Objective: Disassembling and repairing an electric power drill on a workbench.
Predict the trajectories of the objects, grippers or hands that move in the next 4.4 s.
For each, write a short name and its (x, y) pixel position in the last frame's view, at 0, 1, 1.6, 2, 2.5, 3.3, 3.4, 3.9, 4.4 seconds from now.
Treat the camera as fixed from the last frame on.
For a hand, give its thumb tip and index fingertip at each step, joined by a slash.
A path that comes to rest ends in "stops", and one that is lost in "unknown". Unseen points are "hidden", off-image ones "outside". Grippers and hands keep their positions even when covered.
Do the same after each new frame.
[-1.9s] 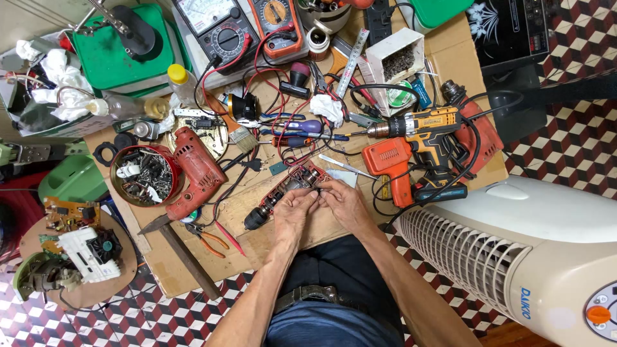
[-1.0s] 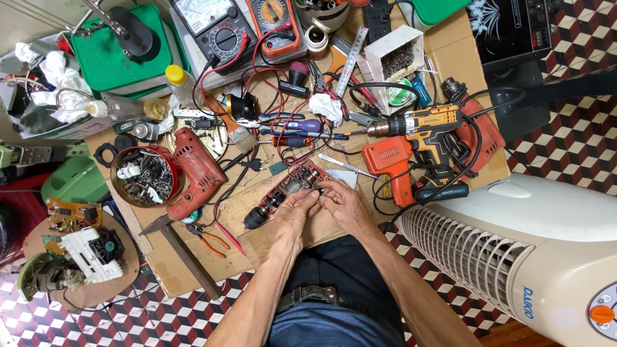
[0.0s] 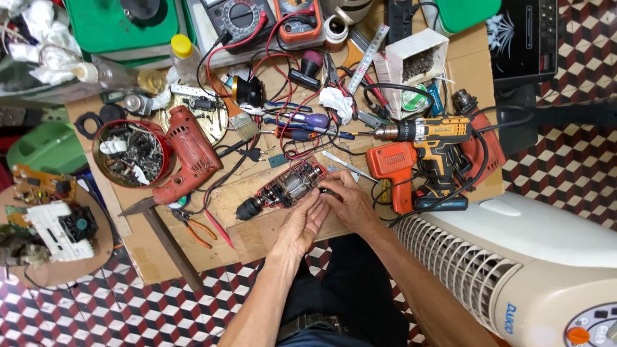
right hand: (324, 197)/(321, 182) (336, 188)/(330, 179) (326, 200)/(326, 186) (323, 196)/(322, 184) (326, 194)/(322, 185) (322, 188)/(320, 182) stops

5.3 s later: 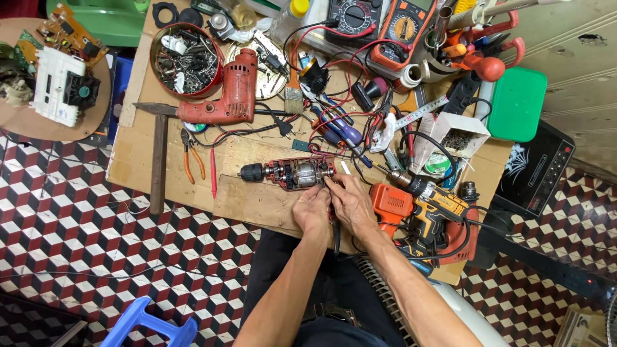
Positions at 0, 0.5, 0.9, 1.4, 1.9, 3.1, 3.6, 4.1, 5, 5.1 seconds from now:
left hand: (325, 189)/(322, 186) (324, 186)/(322, 186) (324, 187)/(322, 188) (324, 186)/(325, 187) (324, 187)/(325, 188) (322, 187)/(324, 151) (324, 184)/(322, 148) (322, 182)/(319, 145) stops
right hand: (335, 194)/(326, 178) (332, 190)/(330, 177) (332, 190)/(330, 177) (333, 190)/(329, 177) (332, 189)/(332, 182) (332, 188)/(335, 182) (355, 192)/(354, 187) (334, 186)/(333, 188) (327, 183)/(332, 187) (326, 184)/(333, 187)

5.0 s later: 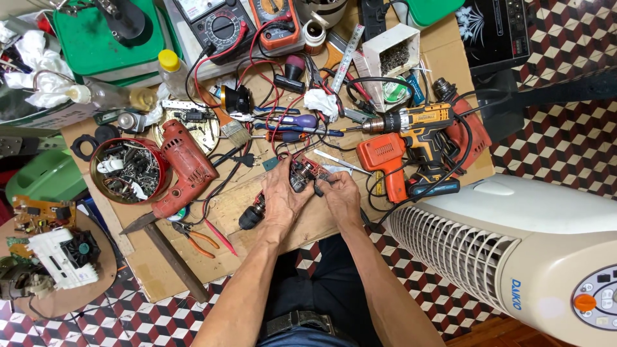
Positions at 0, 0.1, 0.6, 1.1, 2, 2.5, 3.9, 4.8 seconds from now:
right hand: (318, 182)/(325, 182) (317, 183)/(326, 182) (316, 182)/(325, 183) (316, 182)/(325, 182) (335, 181)/(330, 179) (313, 182)/(316, 181) (313, 178)/(314, 173) (310, 172)/(315, 168)

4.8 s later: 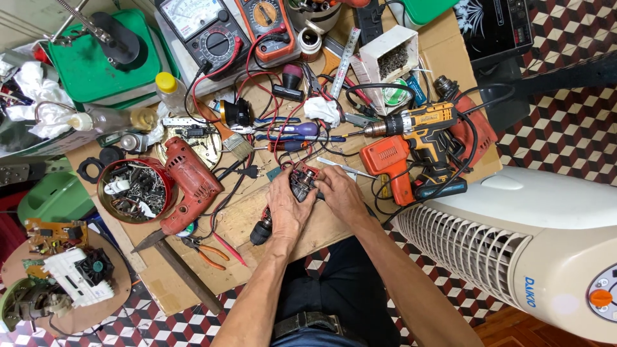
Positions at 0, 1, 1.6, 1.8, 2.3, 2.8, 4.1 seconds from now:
opened red power drill with exposed motor: (297, 189) (297, 189) (297, 189) (297, 190) (297, 188) (300, 187) (306, 200)
left hand: (316, 192)/(291, 165) (316, 193)/(289, 165) (316, 193)/(289, 164) (313, 188)/(289, 163) (314, 187)/(290, 165) (317, 187)/(290, 162) (316, 209)/(290, 186)
right hand: (317, 183)/(322, 178) (315, 183)/(330, 179) (316, 184)/(332, 179) (317, 183)/(331, 180) (331, 181)/(331, 182) (335, 186)/(337, 177) (316, 179)/(317, 177)

